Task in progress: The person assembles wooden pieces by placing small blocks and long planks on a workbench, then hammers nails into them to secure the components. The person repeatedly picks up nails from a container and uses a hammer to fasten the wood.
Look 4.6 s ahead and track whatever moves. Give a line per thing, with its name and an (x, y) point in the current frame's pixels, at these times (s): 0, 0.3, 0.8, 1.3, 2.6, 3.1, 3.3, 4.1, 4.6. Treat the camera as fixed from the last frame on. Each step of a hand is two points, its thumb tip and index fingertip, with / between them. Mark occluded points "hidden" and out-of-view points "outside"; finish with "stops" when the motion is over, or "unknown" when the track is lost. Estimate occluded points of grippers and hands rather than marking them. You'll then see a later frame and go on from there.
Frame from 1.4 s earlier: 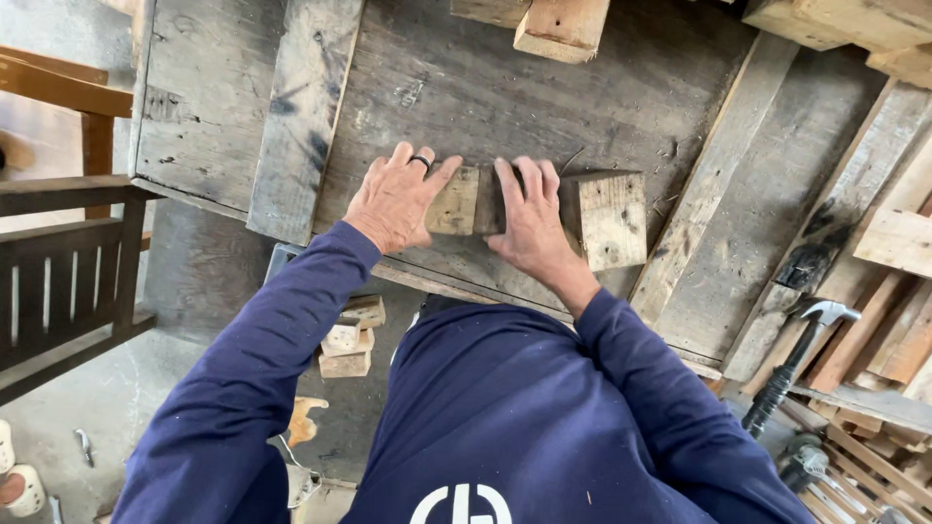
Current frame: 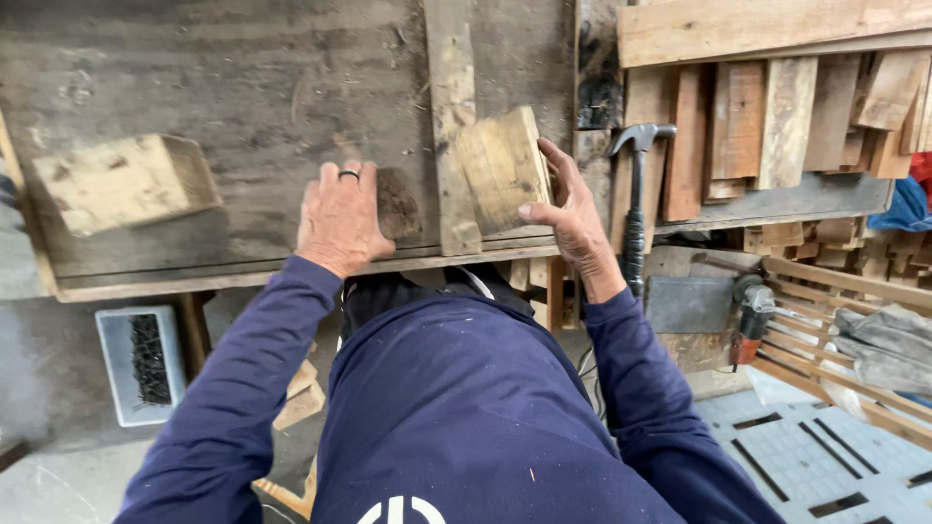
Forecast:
dark weathered wooden block: (393, 204) (429, 234) (429, 234) (429, 234) (328, 236) (309, 236) (308, 235) (410, 241) (410, 234)
pale yellow wooden block: (502, 170) (543, 210) (563, 222) (554, 211) (398, 221) (382, 225) (378, 221) (537, 232) (536, 227)
left hand: (384, 243)/(366, 170) (433, 276)/(384, 185) (528, 241)/(489, 172) (524, 202)/(495, 172) (322, 275)/(294, 203) (305, 280)/(284, 197) (309, 282)/(280, 195) (404, 283)/(395, 201) (409, 289)/(394, 186)
right hand: (522, 214)/(538, 139) (569, 251)/(539, 186) (603, 227)/(561, 187) (601, 162)/(568, 163) (441, 249)/(427, 174) (412, 258)/(404, 182) (408, 260)/(400, 182) (570, 260)/(569, 198) (558, 265)/(571, 191)

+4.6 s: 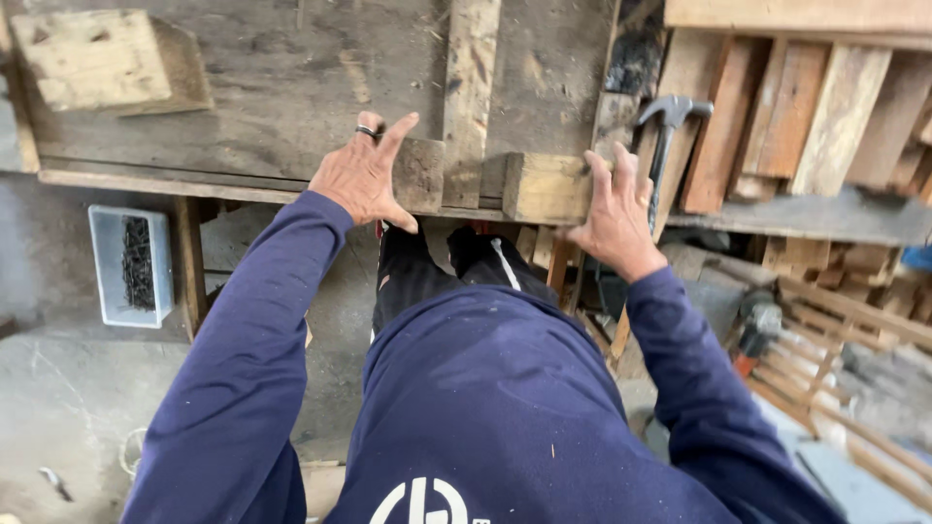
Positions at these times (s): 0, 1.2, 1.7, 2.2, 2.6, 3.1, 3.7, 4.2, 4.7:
light wooden block with knots: (111, 63) (170, 93) (216, 150) (210, 147) (191, 126) (197, 142) (195, 136) (196, 146) (185, 143)
left hand: (405, 229)/(404, 115) (96, 109)/(136, 124) (137, 167)/(165, 156) (132, 180)/(163, 157) (169, 161)/(206, 169) (134, 144)/(154, 125) (152, 136)/(179, 131) (145, 142)/(173, 145) (126, 124)/(169, 136)
right hand: (565, 231)/(593, 151) (187, 140)/(156, 29) (246, 197)/(230, 98) (226, 191)/(239, 96) (198, 177)/(157, 102) (222, 116)/(251, 90) (212, 123)/(244, 105) (223, 144)/(265, 112) (212, 137)/(252, 106)

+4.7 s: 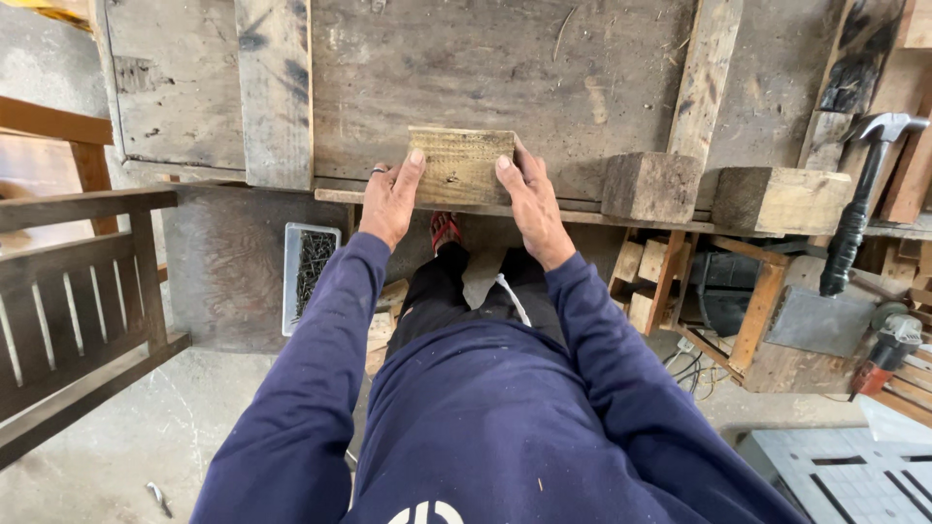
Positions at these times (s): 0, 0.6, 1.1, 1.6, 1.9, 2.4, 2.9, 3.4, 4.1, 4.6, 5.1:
left hand: (418, 150)/(416, 161) (434, 156)/(426, 168) (425, 145)/(417, 163) (432, 147)/(409, 167) (432, 150)/(412, 163) (432, 139)/(413, 160) (434, 155)/(397, 154) (584, 183)/(597, 196) (928, 94)/outside (923, 67)/outside (801, 91)/(779, 68)
right hand: (502, 160)/(509, 132) (512, 165)/(522, 133) (491, 172)/(500, 151) (496, 194)/(511, 201) (496, 195)/(510, 200) (491, 189)/(503, 188) (496, 203)/(510, 192) (595, 228)/(594, 207) (902, 168)/(903, 146) outside outside

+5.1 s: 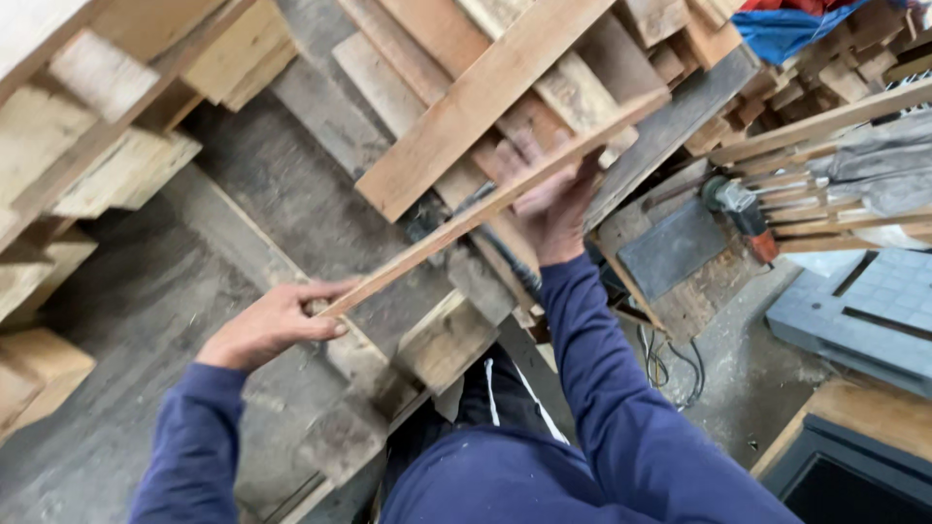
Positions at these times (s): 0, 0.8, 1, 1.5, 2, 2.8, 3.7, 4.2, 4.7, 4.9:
long wooden plank: (495, 204) (312, 440) (320, 456) (332, 447) (338, 448) (344, 443) (341, 439) (338, 435) (332, 446) (332, 446)
left hand: (338, 326)/(338, 287) (235, 522)/(226, 512) outside (417, 431)/(346, 397) (466, 351)/(428, 312) (464, 354)/(423, 311) (465, 357)/(425, 314) (462, 361)/(426, 316) (369, 375)/(381, 369) (430, 426)/(435, 410)
right hand: (607, 146)/(538, 127) (528, 272)/(508, 251) (491, 289)/(487, 265) (490, 324)/(481, 278) (473, 334)/(470, 295) (472, 341)/(472, 303) (472, 343)/(473, 303) (474, 348)/(473, 305) (495, 343)/(489, 304) (500, 352)/(489, 328)

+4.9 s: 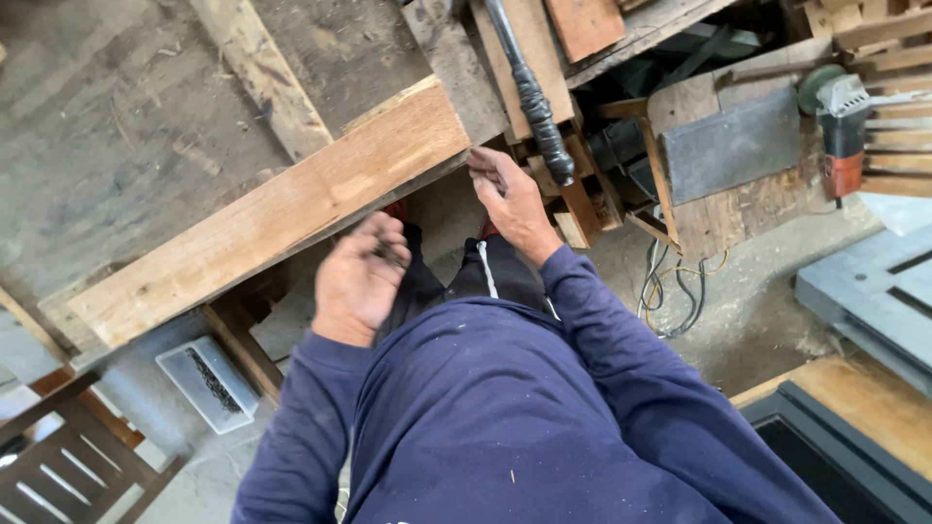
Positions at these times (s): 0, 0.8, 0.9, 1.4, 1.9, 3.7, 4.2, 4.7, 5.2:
claw hammer with black grip: (523, 76) (516, 46) (518, 42) (530, 223) (486, 227) (483, 212) (472, 196) (462, 227) (422, 220)
metal nail: hidden (433, 156) (431, 129) (445, 121) hidden hidden hidden hidden hidden
left hand: (371, 233)/(381, 218) (415, 135)/(421, 138) (422, 111)/(424, 114) (452, 133)/(446, 122) (457, 137)/(449, 136) (369, 63)/(370, 40) (349, 94)/(351, 89) (387, 125)/(376, 123) (405, 137)/(393, 128)
right hand: (477, 183)/(474, 152) (526, 122)/(556, 97) (529, 116)/(557, 98) (506, 291)/(510, 291) (489, 295)/(495, 302) (494, 254)/(494, 266) (484, 237)/(490, 249) (484, 265)/(494, 274) (469, 271)/(483, 280)

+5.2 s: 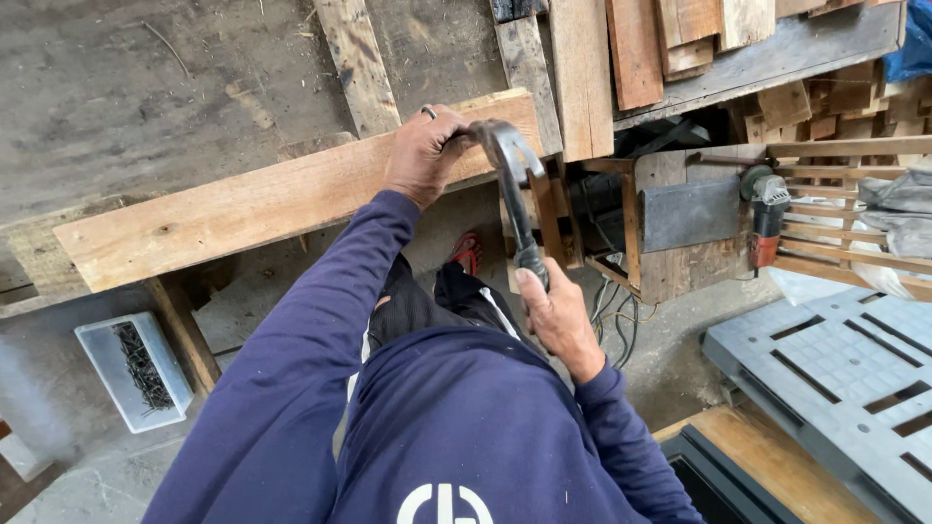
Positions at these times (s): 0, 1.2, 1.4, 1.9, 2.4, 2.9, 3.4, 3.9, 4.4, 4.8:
claw hammer with black grip: (518, 215) (517, 125) (573, 160) (697, 133) (540, 183) (502, 196) (586, 52) (530, 78) (530, 78) hidden
left hand: (479, 141)/(470, 131) (461, 193)/(434, 122) (458, 166)/(421, 101) (399, 119)/(388, 118) (398, 118)/(390, 116) (408, 131)/(396, 105) (415, 136)/(408, 105) (421, 166)/(417, 157) (219, 397)/(226, 382) (135, 415)/(144, 409)
right hand: (524, 273)/(527, 285) (544, 178)/(537, 202) (582, 232)/(554, 230) (664, 233)/(625, 228) (552, 240)/(554, 250) (519, 252)/(510, 272) (600, 114)/(629, 100) (452, 225)/(449, 216) (263, 400)/(259, 397) (103, 419)/(99, 415)

